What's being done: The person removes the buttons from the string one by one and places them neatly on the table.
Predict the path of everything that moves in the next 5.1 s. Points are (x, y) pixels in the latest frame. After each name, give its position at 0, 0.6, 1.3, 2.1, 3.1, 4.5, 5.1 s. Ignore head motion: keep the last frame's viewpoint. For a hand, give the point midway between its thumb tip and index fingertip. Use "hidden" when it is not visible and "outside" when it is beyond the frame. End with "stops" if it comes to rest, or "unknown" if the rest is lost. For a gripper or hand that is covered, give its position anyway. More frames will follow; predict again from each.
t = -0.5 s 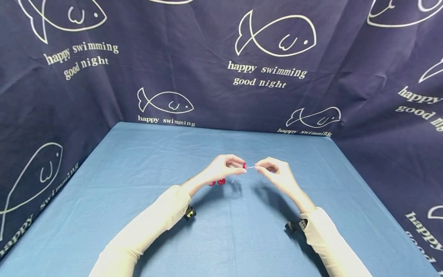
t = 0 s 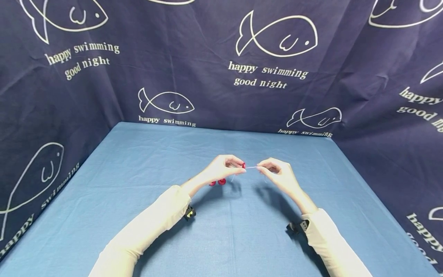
thin white string: (252, 167) (253, 167) (253, 167) (257, 167) (258, 167) (260, 168) (271, 168)
right hand: (263, 168) (265, 168) (267, 168) (271, 167) (274, 167) (279, 168) (280, 168)

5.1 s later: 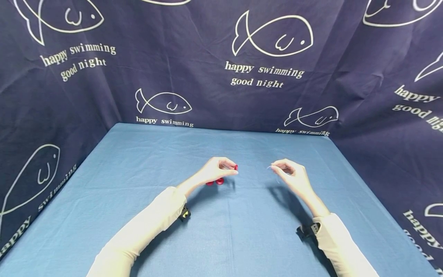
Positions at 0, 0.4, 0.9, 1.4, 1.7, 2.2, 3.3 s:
red button: (236, 167) (237, 168) (236, 170) (235, 172) (234, 173) (233, 176) (231, 180)
thin white string: (269, 167) (269, 167) (268, 168) (266, 168) (265, 170) (265, 172) (268, 177)
left hand: (242, 171) (242, 171) (241, 173) (239, 175) (239, 176) (238, 179) (236, 182)
right hand: (277, 167) (277, 167) (276, 167) (274, 168) (273, 169) (273, 173) (279, 180)

